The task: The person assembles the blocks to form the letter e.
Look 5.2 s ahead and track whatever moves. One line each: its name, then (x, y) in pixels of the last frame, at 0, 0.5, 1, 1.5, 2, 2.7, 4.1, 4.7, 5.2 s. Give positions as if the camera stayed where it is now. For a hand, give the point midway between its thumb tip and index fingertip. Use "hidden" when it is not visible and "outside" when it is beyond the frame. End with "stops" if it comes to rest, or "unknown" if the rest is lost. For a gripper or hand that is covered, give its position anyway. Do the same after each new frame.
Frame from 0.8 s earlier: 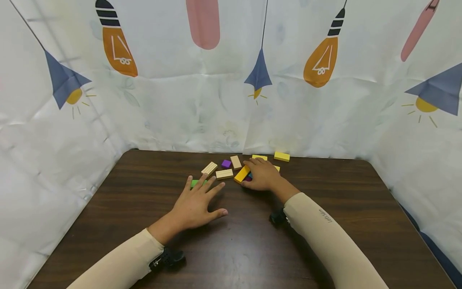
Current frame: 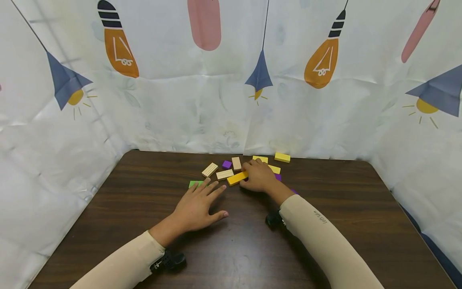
long orange block: (238, 177) (238, 175) (246, 179) (249, 197) (244, 209) (239, 218) stops
left hand: (218, 201) (217, 200) (218, 199) (223, 202) (228, 211) (228, 221) stops
right hand: (235, 178) (232, 177) (241, 183) (245, 202) (239, 213) (234, 222) (254, 175) (262, 168) (263, 169)

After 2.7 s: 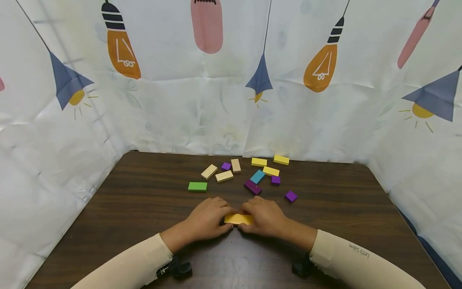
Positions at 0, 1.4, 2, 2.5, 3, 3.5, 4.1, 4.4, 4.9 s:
yellow block: (271, 171) (271, 171) (271, 171) (270, 170) (270, 165) (271, 183) (270, 202) (268, 213) (264, 221)
right hand: (234, 223) (253, 176) (261, 170) (262, 171) (264, 168) (263, 185) (262, 207) (260, 217) (255, 225)

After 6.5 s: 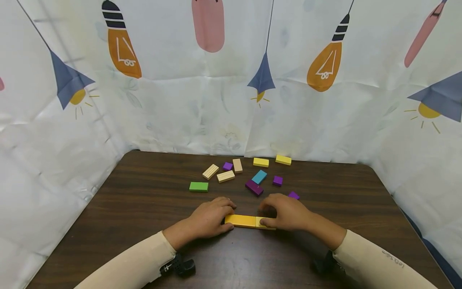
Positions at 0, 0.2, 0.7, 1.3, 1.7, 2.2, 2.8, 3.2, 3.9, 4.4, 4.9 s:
dark purple rectangular block: (254, 188) (254, 188) (254, 188) (254, 189) (259, 189) (271, 200) (273, 208) stops
right hand: (253, 219) (255, 204) (248, 189) (244, 190) (250, 190) (263, 201) (266, 209) (266, 211) (267, 204) (270, 184) (258, 179)

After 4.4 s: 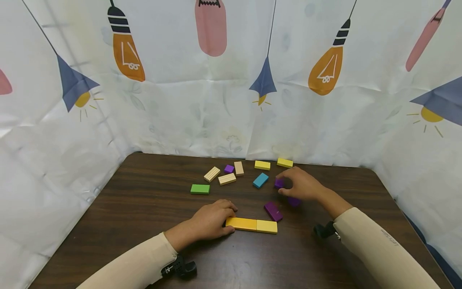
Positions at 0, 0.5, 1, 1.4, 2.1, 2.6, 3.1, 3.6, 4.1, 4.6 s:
teal blue block: (261, 180) (261, 180) (261, 180) (259, 181) (259, 185) (255, 193) (255, 198) stops
right hand: (272, 187) (259, 181) (253, 180) (252, 183) (252, 188) (248, 195) (248, 201) (249, 201) (254, 186) (260, 172)

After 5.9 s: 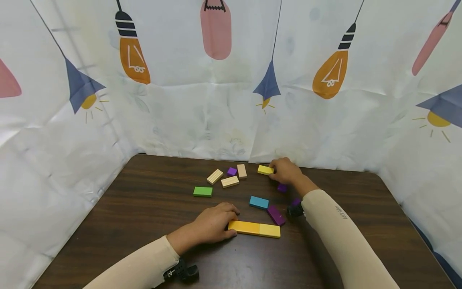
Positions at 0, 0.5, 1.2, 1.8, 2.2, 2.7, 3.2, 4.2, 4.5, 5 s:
yellow block: (266, 170) (257, 175) (244, 189) (238, 197) (238, 198) (238, 199) stops
right hand: (263, 172) (255, 178) (242, 192) (235, 200) (235, 201) (233, 199) (234, 200) (240, 196) (247, 209) (251, 226)

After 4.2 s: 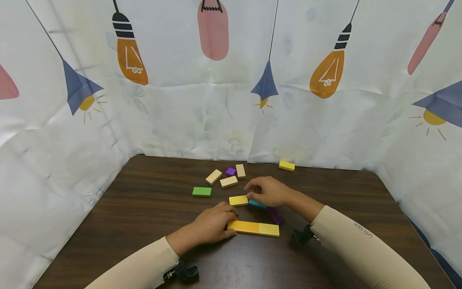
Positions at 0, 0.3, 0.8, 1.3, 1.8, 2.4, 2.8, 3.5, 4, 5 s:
green block: (202, 192) (202, 192) (202, 192) (202, 192) (202, 192) (202, 192) (204, 192) (210, 196) (217, 204) (220, 206)
left hand: (229, 229) (230, 229) (230, 229) (229, 229) (228, 225) (201, 193) (195, 192) (201, 199) (208, 207) (212, 210)
right hand: (239, 196) (246, 208) (249, 225) (247, 235) stops

